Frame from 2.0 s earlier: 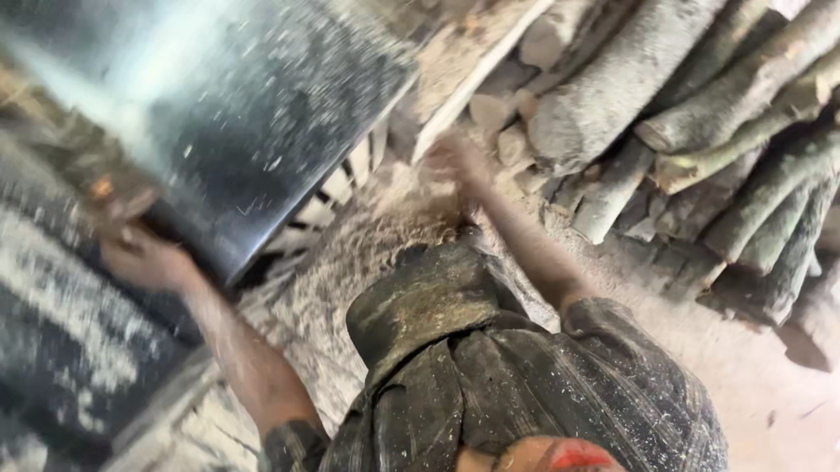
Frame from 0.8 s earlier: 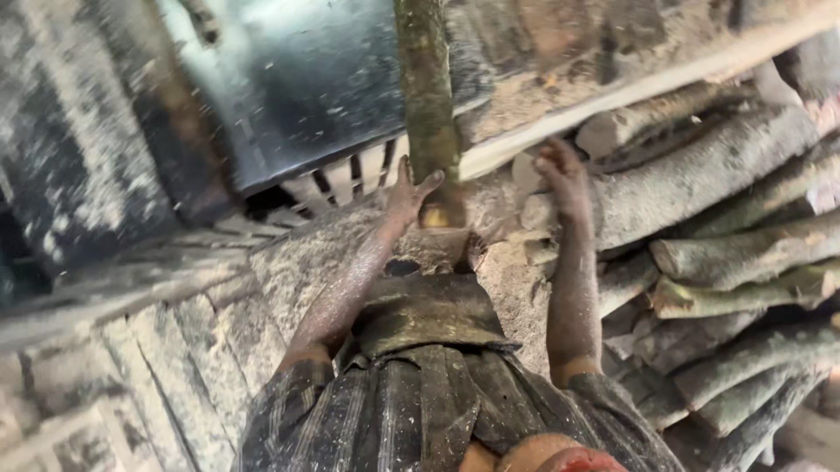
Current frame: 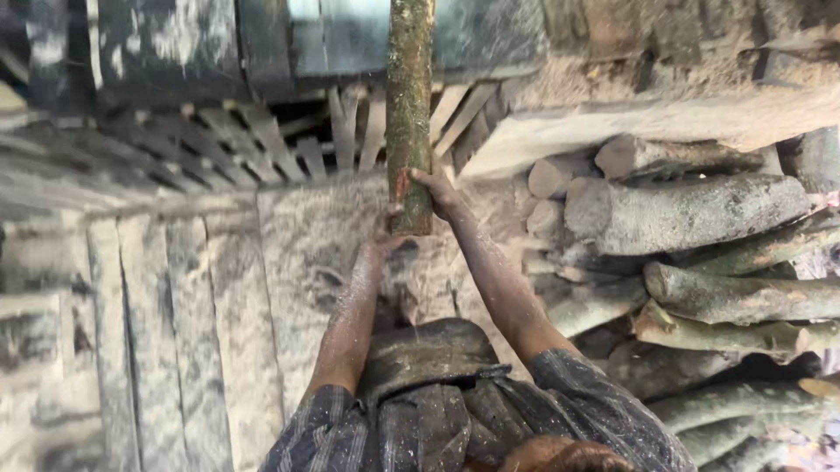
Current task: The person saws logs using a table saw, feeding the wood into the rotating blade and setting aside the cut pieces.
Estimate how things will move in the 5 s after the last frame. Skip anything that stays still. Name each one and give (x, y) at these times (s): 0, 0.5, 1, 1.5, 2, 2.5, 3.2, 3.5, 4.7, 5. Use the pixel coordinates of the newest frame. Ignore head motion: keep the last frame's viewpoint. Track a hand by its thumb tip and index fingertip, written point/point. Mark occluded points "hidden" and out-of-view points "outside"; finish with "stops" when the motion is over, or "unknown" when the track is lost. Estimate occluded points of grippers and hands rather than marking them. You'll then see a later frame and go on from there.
thin mossy log: (409, 115) (379, 255) (350, 291) (350, 282) (338, 276) (331, 258) (321, 209) (314, 185) (302, 85) (304, 56)
left hand: (415, 215)/(404, 198) (389, 380)/(402, 353) (369, 466)/(388, 416) (367, 455)/(382, 402) (359, 447)/(377, 402) (354, 423)/(369, 380) (343, 372)/(362, 337) (343, 350)/(361, 319) (325, 171)/(318, 168) (306, 99)/(305, 101)
right hand: (410, 167)/(417, 144) (375, 355)/(405, 291) (345, 430)/(388, 354) (344, 418)/(386, 345) (333, 418)/(375, 340) (324, 397)/(366, 319) (320, 340)/(356, 273) (321, 321)/(354, 252) (306, 111)/(327, 78) (306, 17)/(315, 5)

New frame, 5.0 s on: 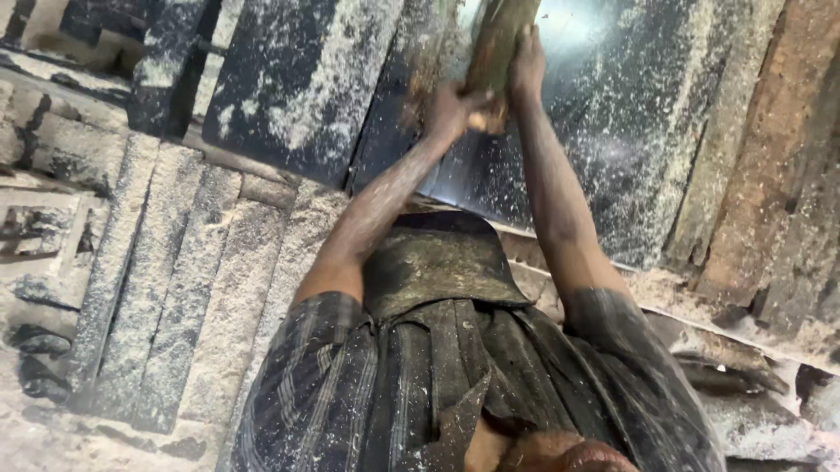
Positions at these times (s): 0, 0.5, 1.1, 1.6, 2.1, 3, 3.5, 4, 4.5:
thin mossy log: (499, 59) (527, 31) (527, 31) (496, 263) (437, 368) (424, 366) (426, 337) (438, 280) (468, 209)
left hand: (490, 102)/(481, 101) (484, 238)/(481, 230) (428, 288)/(426, 280) (451, 336)/(444, 306) outside/(389, 437) outside/(378, 434) outside/(378, 408) (402, 430)/(393, 361) (434, 358)/(422, 300)
right hand: (527, 27)/(534, 18) (567, 140)/(572, 126) (628, 223)/(623, 216) (464, 325)/(511, 283) outside/(446, 414) outside/(432, 416) (367, 455)/(432, 394) (383, 404)/(441, 342) (415, 331)/(466, 281)

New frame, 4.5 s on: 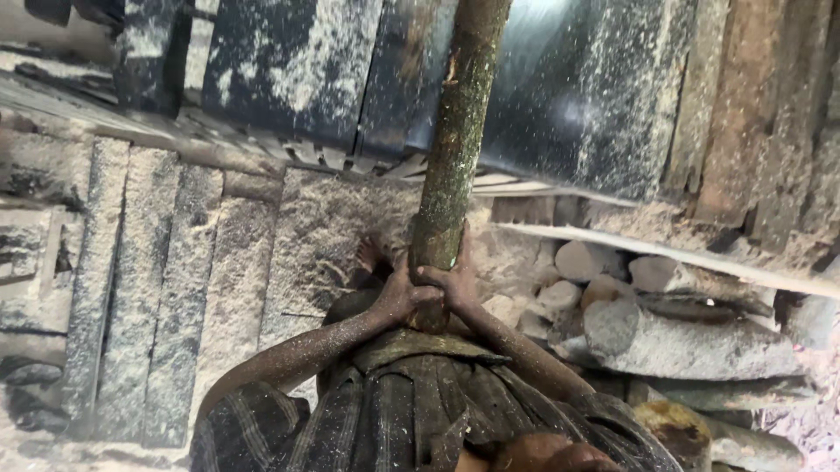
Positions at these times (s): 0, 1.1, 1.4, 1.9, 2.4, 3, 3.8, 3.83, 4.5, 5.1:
thin mossy log: (458, 151) (492, 58) (495, 40) (507, 72) (518, 102) (438, 269) (412, 291) (414, 288) (427, 225) (446, 157)
left hand: (442, 295)/(425, 247) (494, 101)/(471, 52) (494, 95)/(474, 64) (471, 213)/(443, 174) (384, 303)/(364, 289) (418, 400)/(405, 346) (396, 427)/(375, 365) (397, 428)/(376, 363) (407, 375)/(391, 312) (359, 341)/(350, 312)
right hand: (422, 273)/(464, 225) (486, 72)/(524, 31) (497, 50)/(520, 23) (516, 149)/(548, 127) (553, 135)/(565, 129) (402, 353)/(439, 301) (374, 375)/(422, 320) (375, 376)/(423, 321) (391, 321)/(436, 271) (427, 310)/(441, 236)

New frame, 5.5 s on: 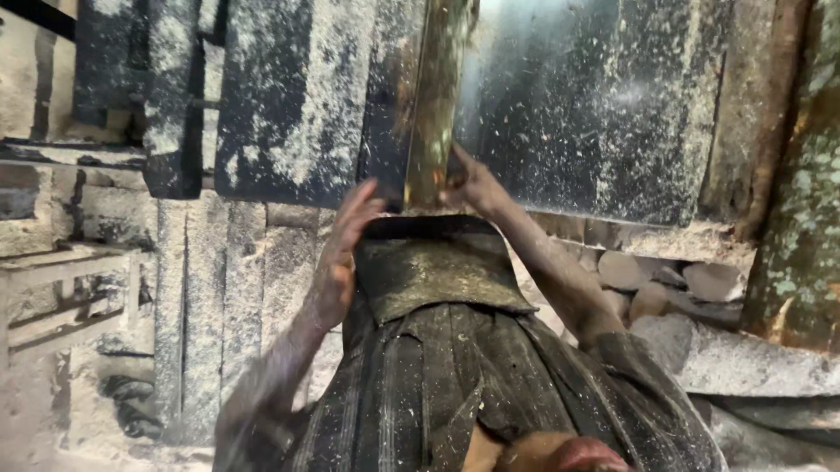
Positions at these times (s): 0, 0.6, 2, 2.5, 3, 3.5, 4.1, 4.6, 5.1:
thin mossy log: (437, 102) (510, 37) hidden hidden hidden hidden hidden hidden hidden
thick lichen-covered log: (801, 197) (801, 197) (628, 167) (544, 197) (534, 279) (471, 354) (460, 335) (447, 310) (451, 289)
left hand: (341, 270)/(369, 211) (527, 374)/(563, 294) (554, 198)/(578, 202) (505, 285)/(465, 248) (486, 310)/(496, 305) (418, 399)/(454, 390) (425, 392)/(446, 388) (420, 388)/(427, 364) (415, 376)/(427, 357)
right hand: (447, 197)/(456, 140) (594, 266)/(584, 257) (644, 233)/(627, 208) (535, 265)/(506, 260) (516, 342)/(565, 295) (471, 439)/(514, 375) (459, 424)/(478, 369) (452, 418)/(489, 352) (449, 404)/(484, 342)

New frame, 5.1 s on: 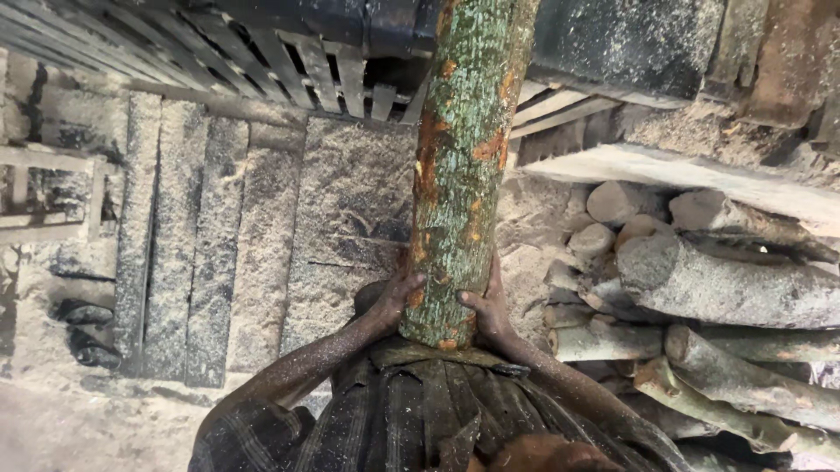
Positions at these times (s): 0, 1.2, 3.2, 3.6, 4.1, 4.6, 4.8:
thick lichen-covered log: (467, 170) (478, 86) outside outside (666, 174) stops
dark metal saw fence bar: (390, 26) (390, 26) (390, 26) (363, 15) (414, 49) (430, 110) (352, 110)
left hand: (422, 276)/(431, 264) (435, 194)/(444, 183) (342, 91)/(316, 90) (331, 144)/(331, 139) (417, 179)/(397, 156) (493, 204)/(468, 145) (555, 239)/(536, 179)
right hand: (459, 296)/(491, 246) (476, 212)/(494, 157) outside outside (418, 101)/(428, 54) (470, 140)/(480, 102) (685, 206)/(747, 171)

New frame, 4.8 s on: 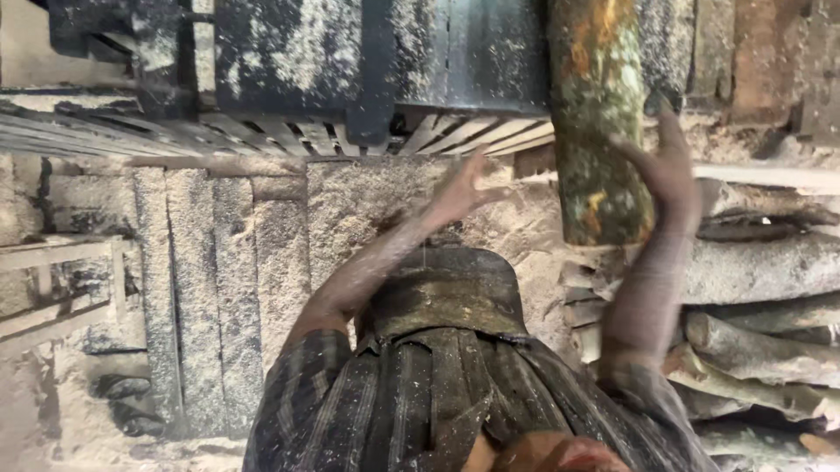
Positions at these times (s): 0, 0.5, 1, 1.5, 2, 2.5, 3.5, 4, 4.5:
thick lichen-covered log: (598, 121) (502, 123) (449, 226) (435, 224) (423, 220) (428, 207) (424, 157) (431, 127) (446, 83)
left hand: (509, 192)/(488, 142) (484, 159)/(481, 134) (416, 315)/(419, 307) (404, 322)/(412, 312) (394, 326)/(400, 318) (396, 320)/(399, 311) (409, 278)/(401, 257) (415, 299)/(389, 238) (425, 250)/(401, 214)
right hand: (620, 147)/(667, 107) (529, 157)/(517, 145) (469, 335)/(483, 301) (442, 348)/(474, 309) (430, 351)/(465, 304) (428, 344)/(465, 295) (425, 293)/(447, 240) (444, 254)/(471, 210) (450, 237)/(487, 170)

